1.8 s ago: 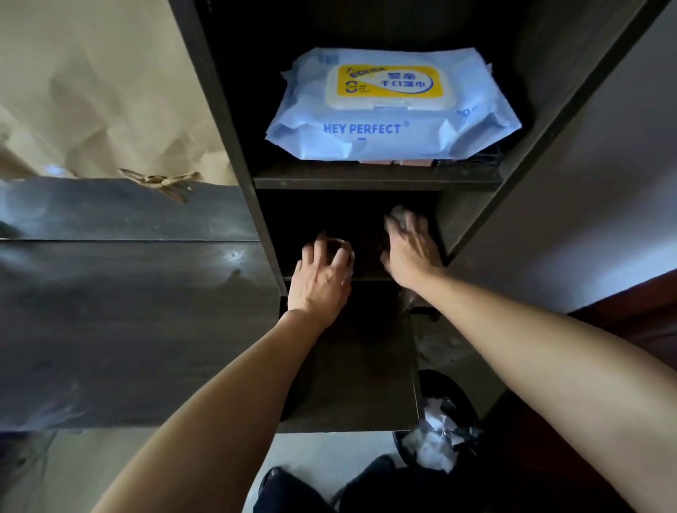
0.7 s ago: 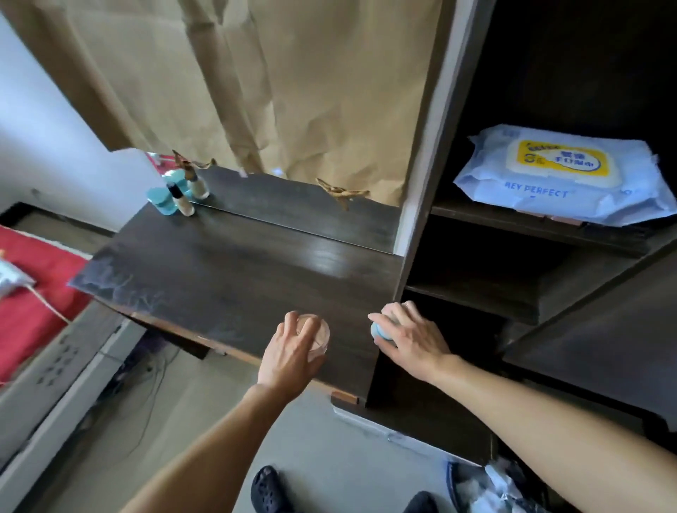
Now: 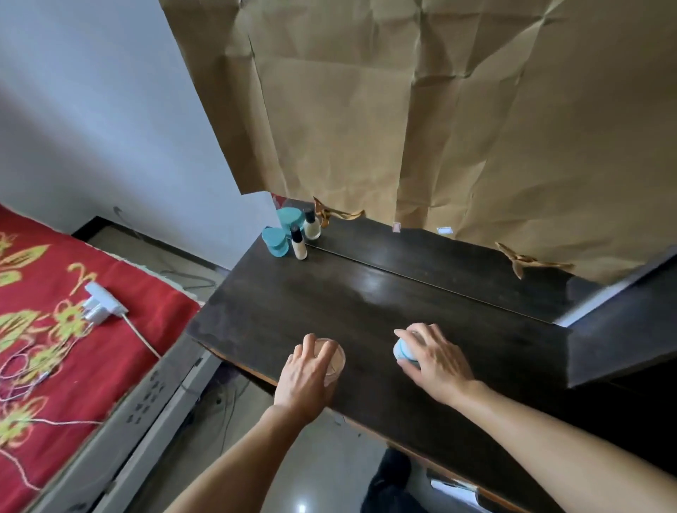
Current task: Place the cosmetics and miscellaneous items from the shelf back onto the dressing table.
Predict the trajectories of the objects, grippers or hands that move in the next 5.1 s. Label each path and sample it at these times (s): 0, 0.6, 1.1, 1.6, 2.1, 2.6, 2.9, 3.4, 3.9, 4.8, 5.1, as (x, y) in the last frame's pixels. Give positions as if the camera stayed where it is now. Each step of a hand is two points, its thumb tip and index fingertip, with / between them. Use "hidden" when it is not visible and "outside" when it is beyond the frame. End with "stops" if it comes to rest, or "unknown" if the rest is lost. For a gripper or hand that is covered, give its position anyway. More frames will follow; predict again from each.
round clear powder jar: (326, 360) (316, 271) (325, 259) stops
small pale blue jar: (406, 350) (366, 282) (356, 271) stops
blue wet wipes pack: outside outside outside outside outside outside outside outside outside (473, 367) (358, 341)
left hand: (337, 377)/(334, 348) (321, 280)/(323, 261) (322, 270)/(329, 253) (354, 288)/(355, 281) (528, 416)/(520, 409) outside outside outside outside (422, 364)/(414, 346) (319, 340)/(307, 331)
right hand: (401, 362)/(398, 335) (360, 285)/(364, 268) (347, 280)/(358, 257) (402, 311)/(411, 300) (613, 485)/(635, 467) outside outside outside outside (568, 341)/(550, 328) (402, 307)/(392, 295)

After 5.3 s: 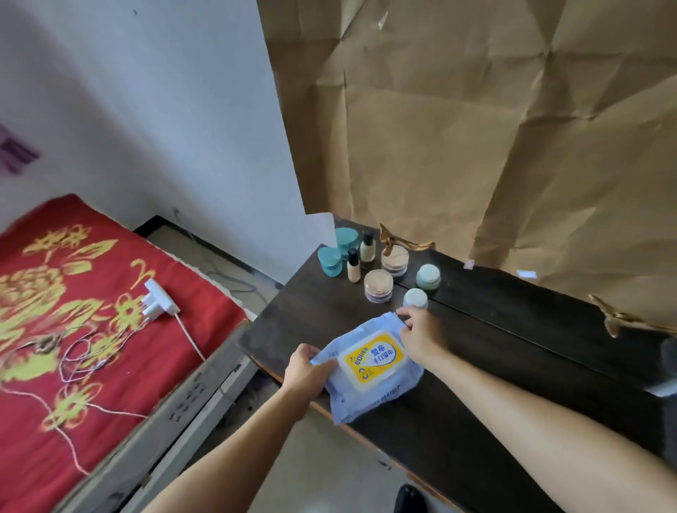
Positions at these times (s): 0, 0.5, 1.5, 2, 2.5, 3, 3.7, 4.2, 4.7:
blue wet wipes pack: (372, 365) (311, 328) (304, 310) stops
pink rectangular makeup box: outside outside outside outside outside outside outside outside (509, 378)
left hand: (336, 364)/(323, 362) (277, 331)/(271, 336) (395, 321)/(397, 314) outside outside outside outside (594, 466)/(587, 460) (423, 395)/(424, 386)
right hand: (407, 327)/(396, 313) (329, 287)/(319, 280) (446, 355)/(450, 348) outside outside outside outside outside (523, 407)/(524, 380)

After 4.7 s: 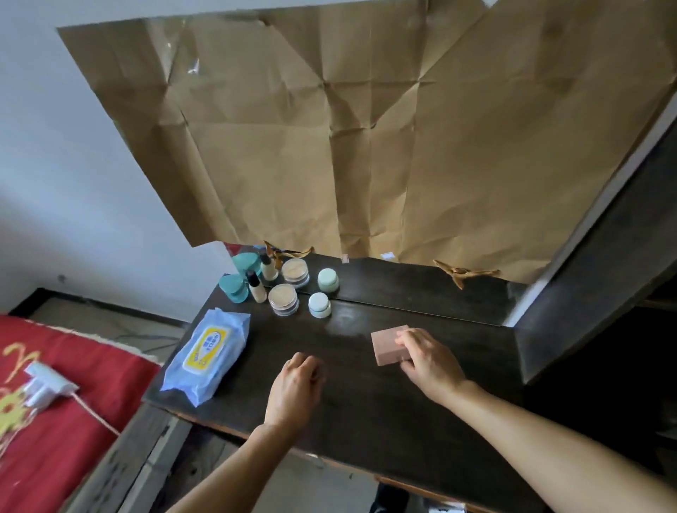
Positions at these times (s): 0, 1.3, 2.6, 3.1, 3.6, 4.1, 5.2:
pink rectangular makeup box: (391, 345) (368, 324) stops
small square blush compact: outside outside outside outside outside (663, 399) (397, 335)
black case with clear lid: outside outside outside outside outside outside (450, 337)
left hand: (322, 382)/(320, 374) (333, 323)/(341, 313) outside outside outside (676, 415)/(645, 365) (398, 347)/(402, 320)
right hand: (406, 365)/(401, 342) (376, 356)/(377, 335) outside outside outside outside (442, 355)/(451, 332)

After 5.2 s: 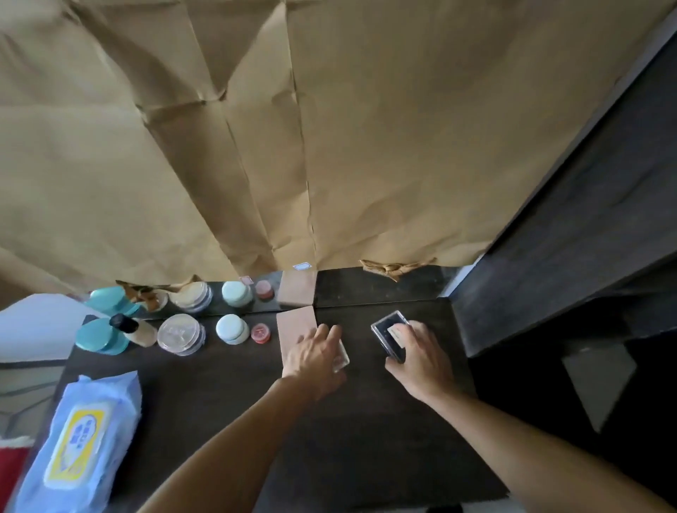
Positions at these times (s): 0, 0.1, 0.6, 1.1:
small square blush compact: (335, 355) (343, 343) (347, 326) (342, 328)
black case with clear lid: (394, 334) (395, 329) (377, 320) (380, 326)
left hand: (340, 368)/(338, 330) (345, 355)/(344, 324) (348, 339)/(352, 311) (336, 376)/(336, 361)
right hand: (389, 361)/(394, 331) (390, 355)/(395, 329) (368, 346)/(380, 318) (383, 352)/(392, 321)

